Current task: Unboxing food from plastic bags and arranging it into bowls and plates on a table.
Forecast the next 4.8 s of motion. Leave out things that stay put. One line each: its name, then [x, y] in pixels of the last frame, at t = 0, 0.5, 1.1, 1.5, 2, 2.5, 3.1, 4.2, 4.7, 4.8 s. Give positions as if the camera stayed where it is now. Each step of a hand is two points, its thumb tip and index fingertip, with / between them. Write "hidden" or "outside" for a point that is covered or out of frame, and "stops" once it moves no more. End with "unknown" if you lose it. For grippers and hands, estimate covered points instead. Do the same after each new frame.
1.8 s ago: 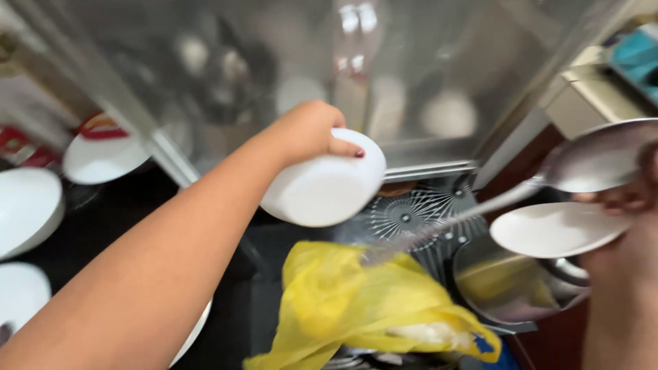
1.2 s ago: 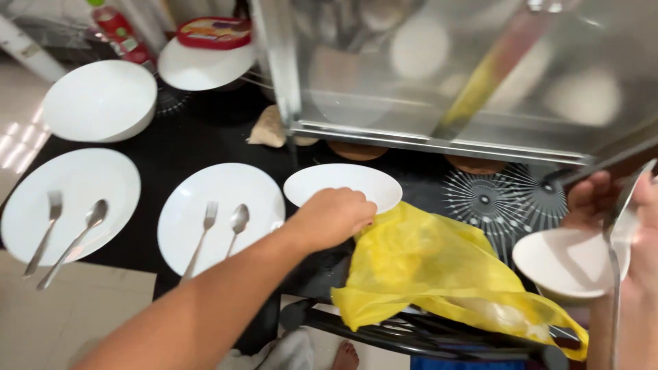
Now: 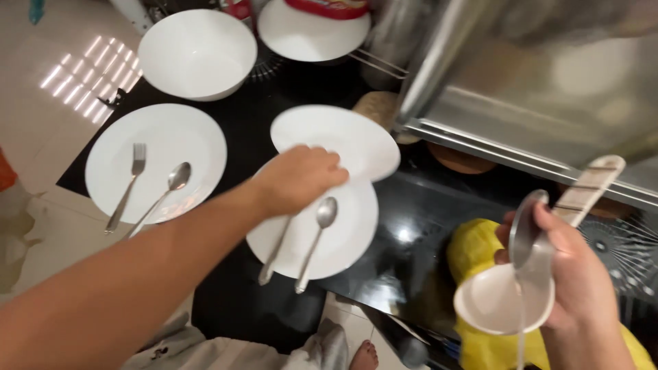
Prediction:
small white bowl: [335, 142] [298, 94] [298, 83] stops
large metal serving spoon: [519, 272] [382, 201] [357, 172] [303, 154] [190, 120] [164, 56] [167, 127] [171, 120] [166, 144] [166, 144]
cream plastic ladle: [529, 277] [430, 217] [407, 197] [368, 183] [369, 175] [339, 142] [220, 139] [206, 120] [186, 152] [186, 152]
left hand: [331, 185]/[335, 185] [286, 126]/[294, 129] [284, 116]/[293, 104] [237, 172]/[250, 170] [155, 158]/[159, 148] [132, 88]/[135, 70] [134, 149]/[137, 144] [176, 152]/[171, 143] [435, 196]/[426, 174] [488, 224]/[479, 202]
right hand: [547, 208]/[529, 218] [429, 164]/[416, 163] [405, 157]/[399, 153] [370, 144]/[359, 146] [364, 165]/[358, 161] [311, 140]/[319, 128] [193, 149]/[196, 132] [276, 210]/[275, 174] [502, 285]/[503, 251] [540, 302]/[539, 270]

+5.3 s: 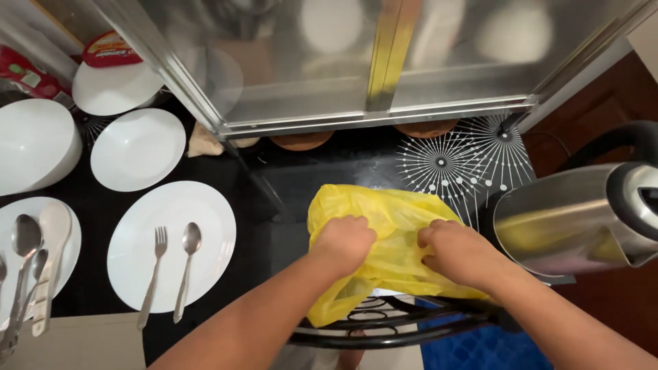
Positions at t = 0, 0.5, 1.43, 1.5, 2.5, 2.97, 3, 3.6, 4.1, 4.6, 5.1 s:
yellow plastic bag: [391, 247] [399, 250] [403, 237] stops
lump of white rice: hidden [442, 268] [469, 249] [467, 243] [79, 267] [18, 251] [20, 248] [54, 185] [48, 205] [37, 206] [34, 202]
clear plastic rice bag: hidden [441, 267] [466, 243] [464, 237] [132, 242] [73, 234] [74, 231] [100, 178] [90, 199] [86, 199] [78, 198]
left hand: [359, 247]/[367, 241] [432, 242]/[432, 232] [462, 244]/[460, 222] [457, 229]/[457, 218] [93, 181]/[101, 178] [50, 181]/[62, 193] [52, 179]/[64, 191] [71, 150]/[78, 154] [71, 155]/[75, 168] [54, 145]/[88, 167] [52, 152]/[79, 170]
right hand: [424, 263]/[420, 243] [449, 259]/[440, 239] [485, 225]/[483, 230] [489, 221]/[485, 225] [137, 208]/[135, 187] [95, 199]/[99, 201] [97, 198]/[102, 201] [117, 148]/[111, 149] [93, 141]/[98, 152] [100, 161]/[94, 169] [106, 172]/[104, 175]

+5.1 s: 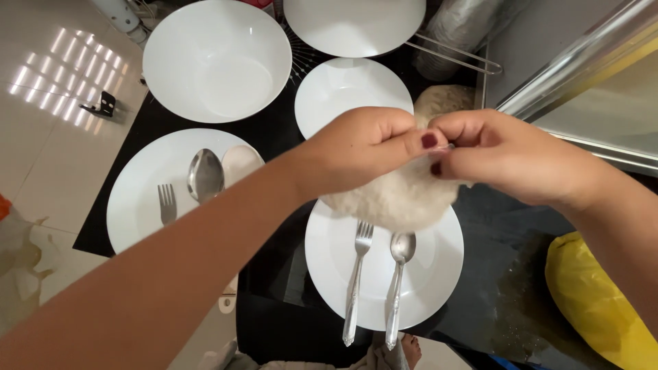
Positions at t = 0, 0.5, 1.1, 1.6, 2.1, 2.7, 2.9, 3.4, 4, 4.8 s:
lump of white rice: [396, 197] [385, 164] [379, 139] [388, 123] [386, 115] [387, 110] [389, 104] [354, 118] stops
clear plastic rice bag: [399, 191] [389, 156] [388, 134] [393, 117] [389, 109] [387, 107] [389, 104] [433, 106] [454, 113] [501, 145]
left hand: [432, 136]/[415, 158] [370, 147]/[347, 148] [325, 103]/[338, 119] [325, 114]/[336, 113] [354, 110]/[338, 106] [348, 83]/[346, 103] [360, 83]/[356, 99] [434, 94]/[420, 104] [544, 45]/[512, 55] [442, 175]/[428, 179]
right hand: [440, 169]/[428, 169] [438, 138]/[436, 135] [470, 76]/[456, 83] [452, 91]/[436, 87] [441, 77]/[436, 82] [405, 145]/[427, 114] [413, 129]/[426, 112] [424, 115]/[431, 109] [445, 120]/[439, 100] [582, 98]/[532, 105]

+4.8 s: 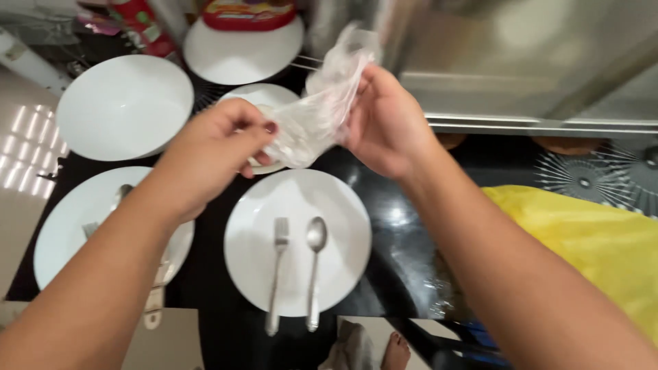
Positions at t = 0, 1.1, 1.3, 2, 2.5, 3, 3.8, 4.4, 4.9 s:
yellow plastic bag: [586, 252] [546, 249] [562, 250] [559, 249] [521, 241] [528, 242] [501, 246] [511, 226] [497, 239]
clear bag of dark red soup: hidden hidden hidden hidden [490, 234] [497, 230] [566, 215] [562, 187] [600, 166]
left hand: [279, 135]/[273, 142] [484, 244]/[489, 225] [526, 260]/[534, 256] [532, 254]/[532, 257] [485, 264]/[465, 229] [509, 280]/[481, 215] [494, 239]/[474, 237] [586, 279]/[570, 254] [532, 304]/[489, 293]
right hand: [369, 66]/[336, 77] [604, 268]/[576, 240] [581, 265]/[574, 252] [537, 257]/[525, 232] [516, 227]/[507, 219] [504, 214]/[489, 207] [646, 192]/[636, 197] [612, 169]/[610, 171] outside/[654, 131]

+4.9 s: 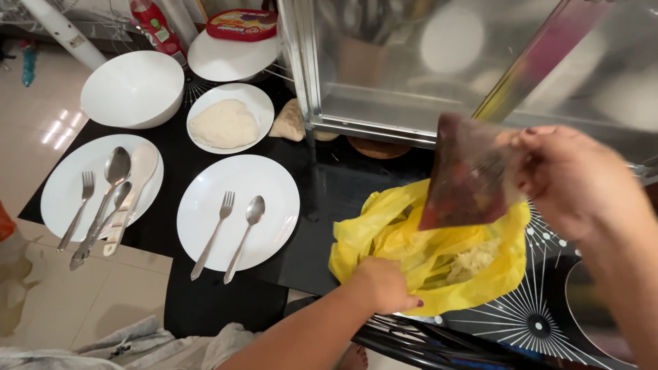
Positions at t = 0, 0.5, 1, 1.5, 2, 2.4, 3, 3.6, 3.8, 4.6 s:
yellow plastic bag: [432, 249] [480, 220] stops
clear bag of dark red soup: [471, 173] [432, 149] [121, 188] outside [44, 125] [39, 75] [89, 18] [150, 62] [145, 58] [154, 73]
left hand: [421, 305]/[392, 292] [348, 284]/[355, 273] outside outside outside outside [78, 17]/[89, 11] [145, 43]/[148, 45] [144, 45]/[146, 46] [162, 59]/[169, 62]
right hand: [527, 135]/[514, 143] [507, 72]/[493, 87] [133, 100]/[132, 124] outside [48, 88]/[42, 93] [48, 38]/[43, 44] [106, 4]/[105, 7] [161, 75]/[165, 83] [152, 69]/[167, 57] [166, 67]/[169, 66]

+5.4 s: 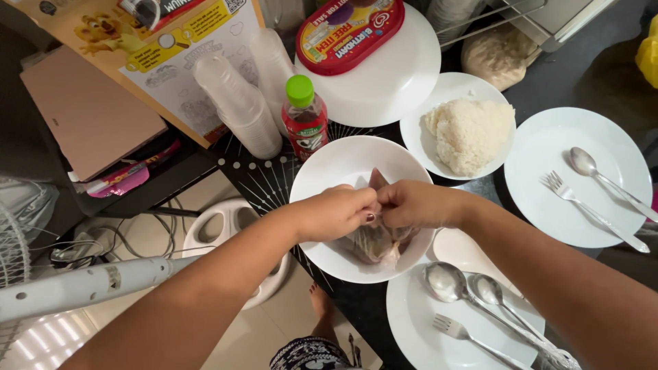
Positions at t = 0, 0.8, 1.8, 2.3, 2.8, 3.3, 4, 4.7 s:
clear bag of dark red soup: [376, 231] [372, 225] [370, 219] [367, 217] [372, 218] [381, 216] [399, 218] [398, 216]
left hand: [369, 217]/[371, 213] [325, 239]/[333, 239] [326, 253]/[321, 249] [328, 234]/[321, 234] [336, 233]/[343, 222] [347, 215]/[344, 214] [368, 213]/[361, 214] [395, 199]/[391, 203]
right hand: [386, 223]/[374, 222] [407, 212]/[405, 207] [404, 235]/[408, 226] [404, 218]/[405, 211] [400, 205]/[397, 201] [398, 173]/[396, 182] [420, 172]/[421, 184] [394, 261]/[412, 225]

